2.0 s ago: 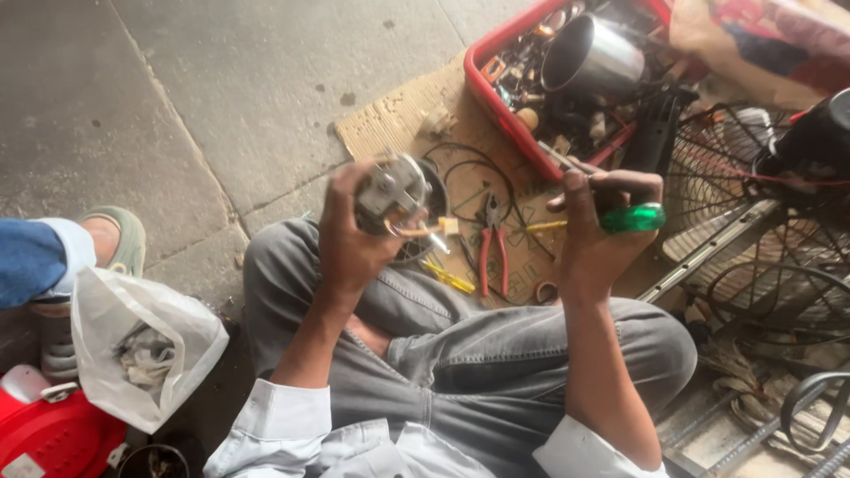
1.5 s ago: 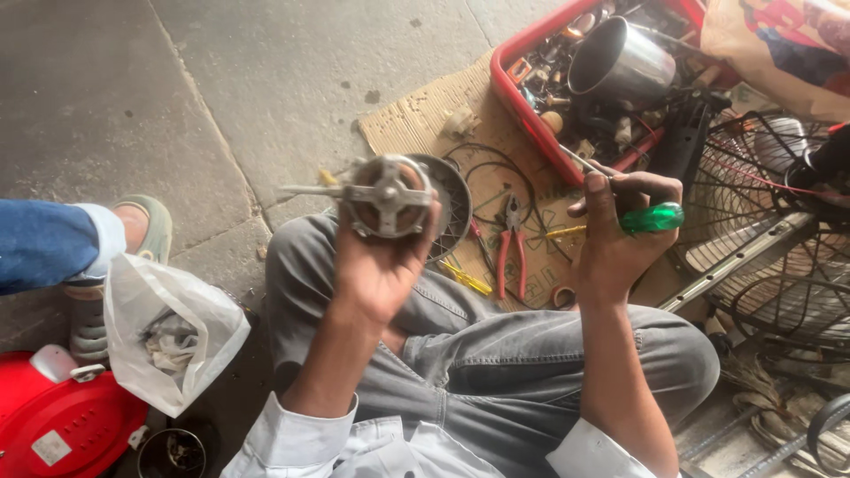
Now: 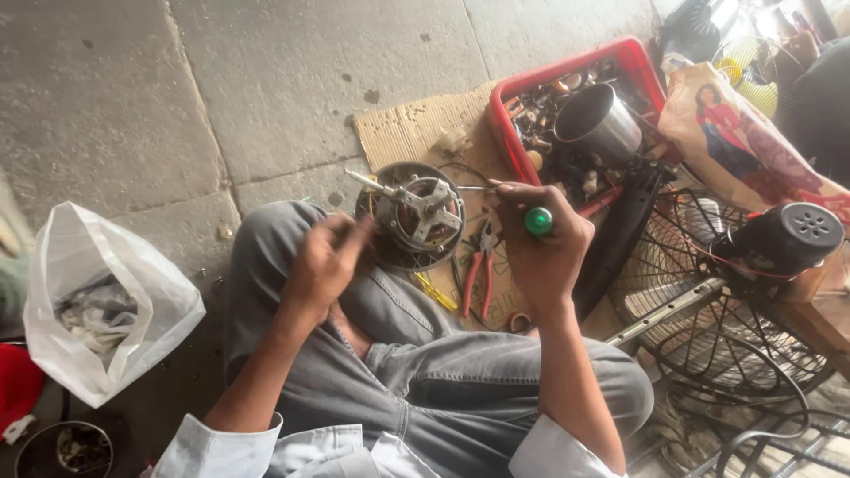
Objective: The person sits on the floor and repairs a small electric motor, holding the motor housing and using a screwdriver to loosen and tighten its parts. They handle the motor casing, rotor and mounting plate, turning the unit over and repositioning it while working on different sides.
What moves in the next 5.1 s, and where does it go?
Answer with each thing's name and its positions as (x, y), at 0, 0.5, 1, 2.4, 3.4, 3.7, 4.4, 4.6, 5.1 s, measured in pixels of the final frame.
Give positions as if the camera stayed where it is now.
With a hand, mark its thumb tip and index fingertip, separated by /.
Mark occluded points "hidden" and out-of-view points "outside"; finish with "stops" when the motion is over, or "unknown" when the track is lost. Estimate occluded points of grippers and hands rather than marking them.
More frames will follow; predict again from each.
small electric motor: (422, 212) (425, 214) (429, 213) (461, 227) stops
green-handled screwdriver: (538, 220) (522, 226) (505, 237) (647, 99) (606, 128) (612, 115) (596, 99) (604, 105) (566, 100)
left hand: (362, 216)/(370, 235) (383, 202)/(361, 185) (411, 211)/(391, 189) (510, 199)/(513, 173) (521, 191)/(518, 162) (510, 204)/(520, 158) (510, 184)/(522, 155) (511, 190)/(510, 161) (500, 178)/(513, 148)
right hand: (499, 195)/(505, 189) (494, 203)/(497, 196) (484, 232)/(471, 207) (661, 97)/outside (520, 167)/(542, 147) (528, 168)/(534, 132) (522, 160)/(545, 133) (518, 152)/(547, 123) (510, 155)/(530, 124)

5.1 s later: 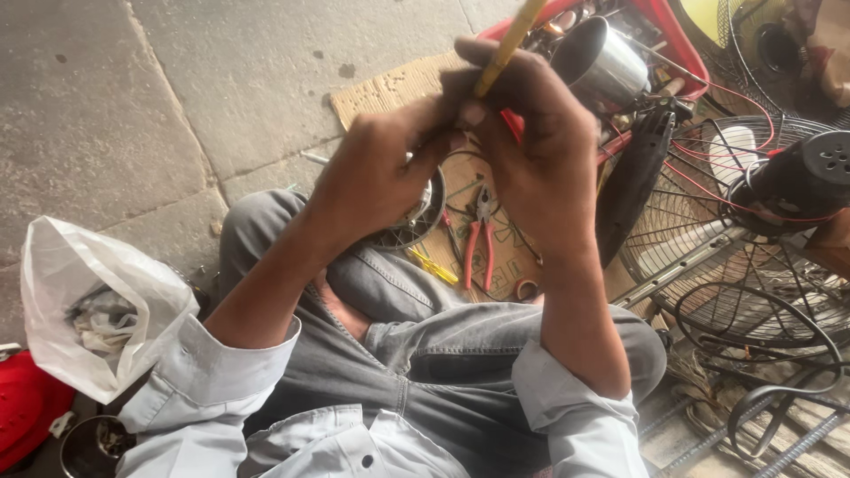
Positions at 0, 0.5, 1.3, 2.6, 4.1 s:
green-handled screwdriver: (514, 37) (504, 18) (542, 25) (544, 14) (560, 3)
left hand: (460, 138)/(470, 103) (458, 152)/(455, 102) (460, 147)/(451, 120) (465, 139)/(472, 109) (469, 139)/(499, 93)
right hand: (455, 110)/(471, 71) (452, 110)/(469, 75) (443, 122)/(466, 85) (463, 115)/(477, 77) (517, 48)/outside

